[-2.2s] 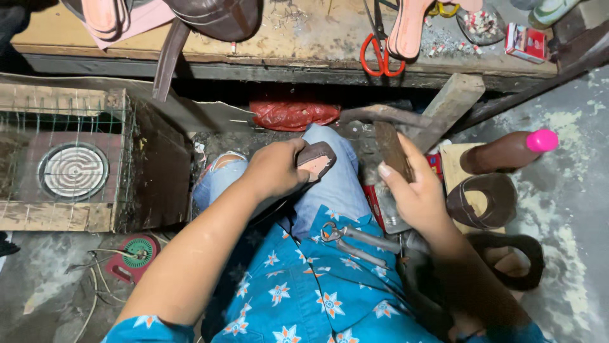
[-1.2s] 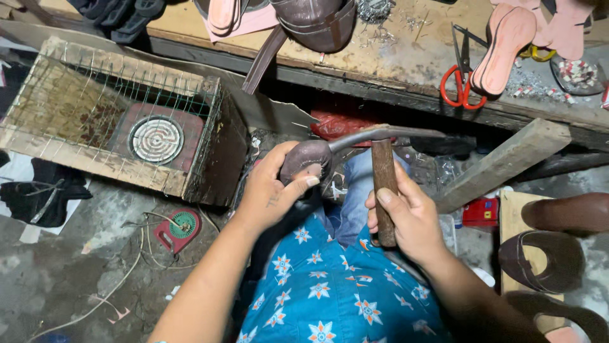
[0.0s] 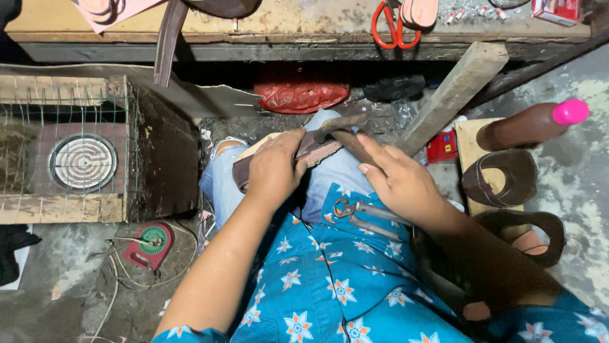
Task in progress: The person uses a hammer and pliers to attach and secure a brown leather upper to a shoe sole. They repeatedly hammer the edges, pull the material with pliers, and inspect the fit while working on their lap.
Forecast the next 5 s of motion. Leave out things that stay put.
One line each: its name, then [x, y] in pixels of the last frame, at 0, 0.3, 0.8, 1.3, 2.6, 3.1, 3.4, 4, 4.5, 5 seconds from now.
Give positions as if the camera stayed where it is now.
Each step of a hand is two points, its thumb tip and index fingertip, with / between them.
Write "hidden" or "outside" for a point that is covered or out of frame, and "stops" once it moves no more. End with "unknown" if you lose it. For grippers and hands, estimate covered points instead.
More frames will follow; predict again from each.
brown leather shoe on a last: [303, 151] [303, 150] [235, 136] [178, 174] [191, 122] [201, 119] [204, 118] [218, 116] [191, 140] [192, 161]
wooden-handled hammer: [349, 141] [383, 128] [347, 128] [263, 113] [310, 3] [318, 23] stops
left hand: [305, 163]/[302, 132] [306, 164]/[302, 132] [242, 155]/[215, 119] [162, 174]/[144, 150] [199, 125]/[173, 97] [206, 119]/[180, 90] [209, 133]/[176, 97] [202, 144]/[182, 111] [227, 159]/[173, 140] [157, 165]/[175, 146]
right hand: [368, 168]/[367, 133] [387, 155]/[395, 119] [353, 157]/[350, 126] [267, 158]/[260, 114] [324, 32]/outside [258, 79]/[256, 39] [224, 129]/[207, 81] [219, 138]/[211, 86] [224, 183]/[208, 130] [244, 166]/[232, 164]

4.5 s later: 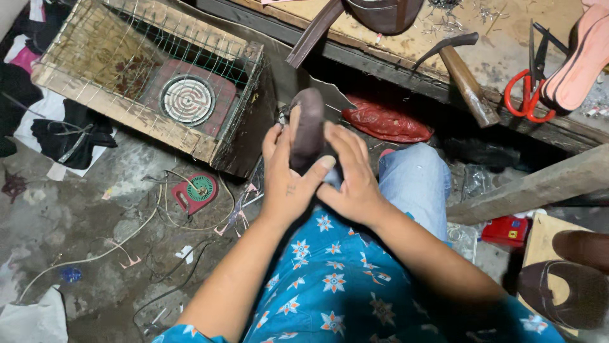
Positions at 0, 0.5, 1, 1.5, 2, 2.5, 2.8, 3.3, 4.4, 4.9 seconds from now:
brown leather shoe on a last: [308, 133] [292, 150] [312, 145] [362, 193] [352, 200] [326, 142] [315, 133] [294, 175] [331, 198] [336, 159]
left hand: [329, 163]/[291, 127] [276, 143]/[288, 132] [228, 141]/[287, 126] [353, 182]/[363, 164] [335, 183]/[337, 175] [297, 113]/[309, 114] [276, 109]/[296, 103] [280, 139]/[283, 107] [317, 151]/[312, 146] [345, 194]/[317, 108]
right hand: [315, 182]/[330, 132] [330, 173]/[317, 166] [406, 136]/[363, 137] [396, 113]/[374, 123] [394, 136]/[371, 144] [362, 169]/[342, 163] [348, 198]/[339, 172] [338, 202]/[321, 195] [347, 143]/[333, 134] [379, 215]/[389, 179]

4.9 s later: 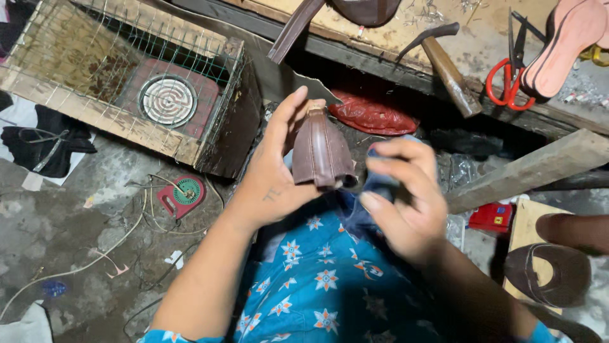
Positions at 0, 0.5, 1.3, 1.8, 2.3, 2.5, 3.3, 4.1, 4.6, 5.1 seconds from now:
brown leather shoe on a last: [322, 151] [311, 184] [325, 190] [317, 188] [316, 185] [313, 187] [317, 177] [319, 173] [316, 185] [312, 212]
left hand: [332, 186]/[300, 99] [326, 203]/[301, 138] [320, 194]/[326, 154] [317, 198]/[319, 157] [323, 195]/[313, 154] [325, 203]/[297, 153] [334, 193]/[301, 141] [291, 158]/[303, 140] [305, 179]/[325, 155] [313, 244]/[313, 207]

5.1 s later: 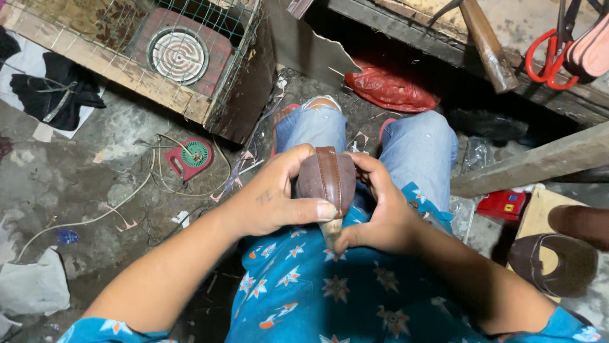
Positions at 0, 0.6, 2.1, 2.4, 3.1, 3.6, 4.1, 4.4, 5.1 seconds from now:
brown leather shoe on a last: [326, 183] [319, 165] [348, 137] [344, 127] [320, 109] [364, 142] [366, 145] [331, 114] [361, 137]
grey-handled metal pliers: [430, 226] [430, 226] [430, 226] [430, 226] [424, 215] [408, 190] [410, 191] [395, 187] [365, 178]
left hand: [327, 215]/[329, 178] [294, 140]/[317, 138] [320, 159]/[294, 117] [318, 145]/[288, 98] [335, 122]/[301, 49] [370, 163]/[363, 92] [370, 164]/[369, 97] [325, 116]/[287, 71] [320, 154]/[330, 129]
right hand: [339, 250]/[349, 158] [334, 229]/[355, 146] [413, 145]/[403, 121] [397, 156]/[395, 129] [407, 234]/[427, 206] [380, 214]/[358, 185] [381, 216]/[373, 178] [377, 207]/[366, 192] [350, 192]/[348, 187]

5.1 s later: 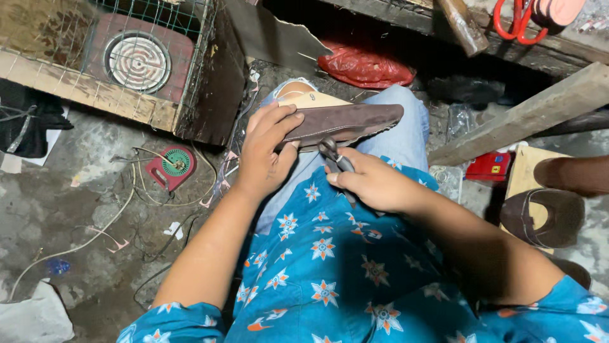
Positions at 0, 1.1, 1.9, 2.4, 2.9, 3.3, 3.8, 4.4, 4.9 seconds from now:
brown leather shoe on a last: [333, 121] [341, 115] [353, 110] [349, 109] [347, 112] [351, 115] [364, 111] [359, 118] [359, 115]
grey-handled metal pliers: [337, 164] [324, 150] [370, 151] [366, 143] [370, 133] [369, 133] [367, 139] [381, 159] [377, 161]
left hand: [294, 144]/[300, 117] [311, 137]/[308, 108] [323, 137]/[309, 107] [318, 135]/[305, 106] [320, 140]/[308, 108] [326, 140]/[314, 111] [355, 119]/[359, 88] [347, 142]/[355, 100] [346, 134]/[352, 97]
right hand: [330, 180]/[329, 175] [334, 171]/[340, 159] [364, 164]/[359, 156] [362, 156]/[356, 144] [373, 149]/[375, 124] [380, 154]/[382, 128] [361, 158]/[357, 144] [375, 155]/[361, 151] [368, 159]/[355, 147]

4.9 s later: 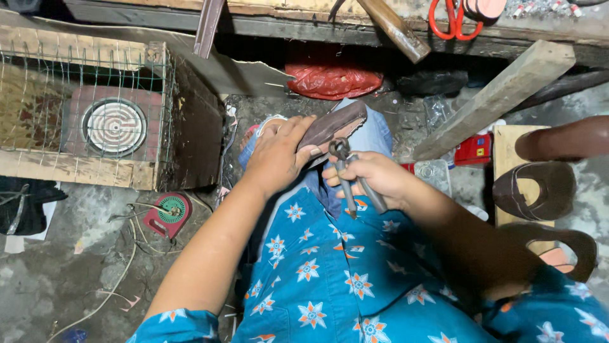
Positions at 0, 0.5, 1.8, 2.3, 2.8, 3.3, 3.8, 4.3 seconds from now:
brown leather shoe on a last: [324, 131] [326, 133] [325, 135] [320, 143] [322, 143] [308, 141] [321, 129] [342, 128]
wooden-handled hammer: [386, 19] [386, 19] [386, 19] [380, 15] [388, 141] [353, 129] [332, 146] [387, 6]
grey-handled metal pliers: [349, 171] [347, 155] [377, 212] stops
left hand: [316, 152]/[313, 116] [321, 158]/[317, 121] [328, 158]/[315, 121] [326, 153]/[327, 134] [329, 150]/[330, 131] [291, 157]/[294, 128] [292, 153]/[294, 123] [344, 132]/[339, 103]
right hand: [343, 170]/[329, 161] [346, 165]/[346, 147] [370, 181]/[368, 150] [374, 39]/[390, 6] [381, 160]/[384, 139] [357, 156]/[367, 144] [339, 165]/[350, 146] [393, 38]/outside

